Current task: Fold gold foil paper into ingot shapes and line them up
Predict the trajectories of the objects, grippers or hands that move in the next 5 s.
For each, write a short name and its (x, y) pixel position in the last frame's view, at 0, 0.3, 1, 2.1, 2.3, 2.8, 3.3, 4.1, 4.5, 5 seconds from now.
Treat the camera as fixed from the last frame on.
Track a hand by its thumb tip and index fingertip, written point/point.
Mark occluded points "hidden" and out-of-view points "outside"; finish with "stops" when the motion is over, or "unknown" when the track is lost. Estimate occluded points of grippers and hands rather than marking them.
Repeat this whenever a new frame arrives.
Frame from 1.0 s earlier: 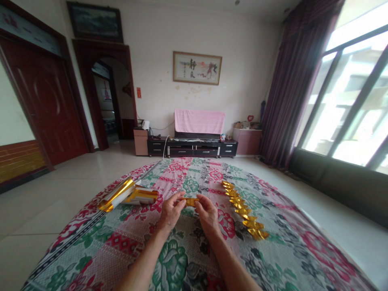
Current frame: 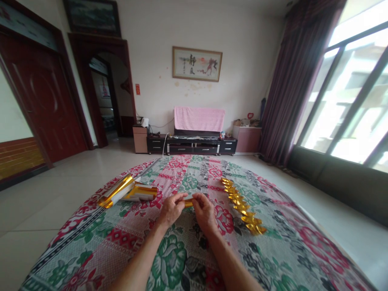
right hand: (194, 200)/(193, 197) (193, 202)/(190, 200) (193, 199)/(189, 206) (189, 203)/(191, 214) (187, 206)/(187, 215) (185, 208)/(185, 218) (192, 200)/(190, 207) (195, 200)/(193, 196) (194, 201)/(193, 198) (193, 202)/(193, 202)

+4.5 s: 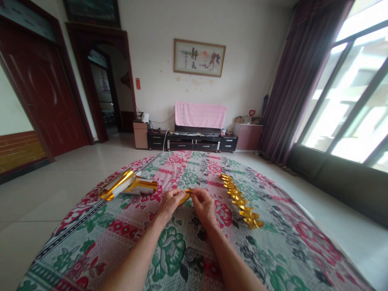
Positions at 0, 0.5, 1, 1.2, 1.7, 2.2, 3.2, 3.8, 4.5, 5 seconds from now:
left hand: (186, 193)/(186, 194) (185, 191)/(186, 192) (182, 194)/(183, 191) (182, 195)/(184, 191) (183, 192)/(185, 187) (181, 189)/(180, 186) (184, 195)/(187, 190) (184, 193)/(187, 195) stops
right hand: (194, 195)/(193, 193) (193, 196)/(192, 196) (192, 201)/(191, 200) (193, 196)/(190, 199) (190, 198)/(190, 195) (196, 194)/(197, 188) (193, 195)/(190, 193) (191, 197)/(189, 194) (193, 194)/(191, 193) (195, 194)/(197, 190)

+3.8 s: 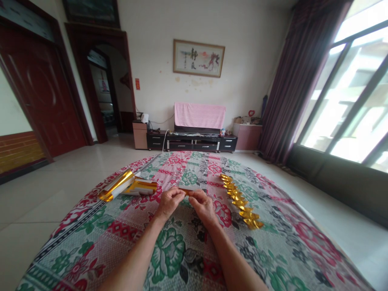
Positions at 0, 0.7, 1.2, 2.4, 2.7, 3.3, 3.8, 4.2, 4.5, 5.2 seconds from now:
small folded gold foil sheet: (189, 192) (188, 192) (189, 193) (191, 192) (191, 192) (187, 198) (188, 202) (190, 196) (188, 197) (188, 199)
left hand: (184, 194)/(186, 196) (184, 194)/(186, 194) (183, 195)/(185, 194) (186, 196)/(191, 189) (187, 196)/(192, 189) (186, 194)/(190, 193) (187, 198)/(190, 197) (186, 195)/(186, 193) stops
right hand: (191, 198)/(189, 194) (193, 195)/(190, 193) (195, 194)/(197, 191) (192, 196)/(192, 189) (192, 197)/(192, 189) (191, 200)/(188, 193) (193, 195)/(192, 194) (198, 192)/(196, 192) (194, 195)/(192, 192) (194, 194)/(191, 192)

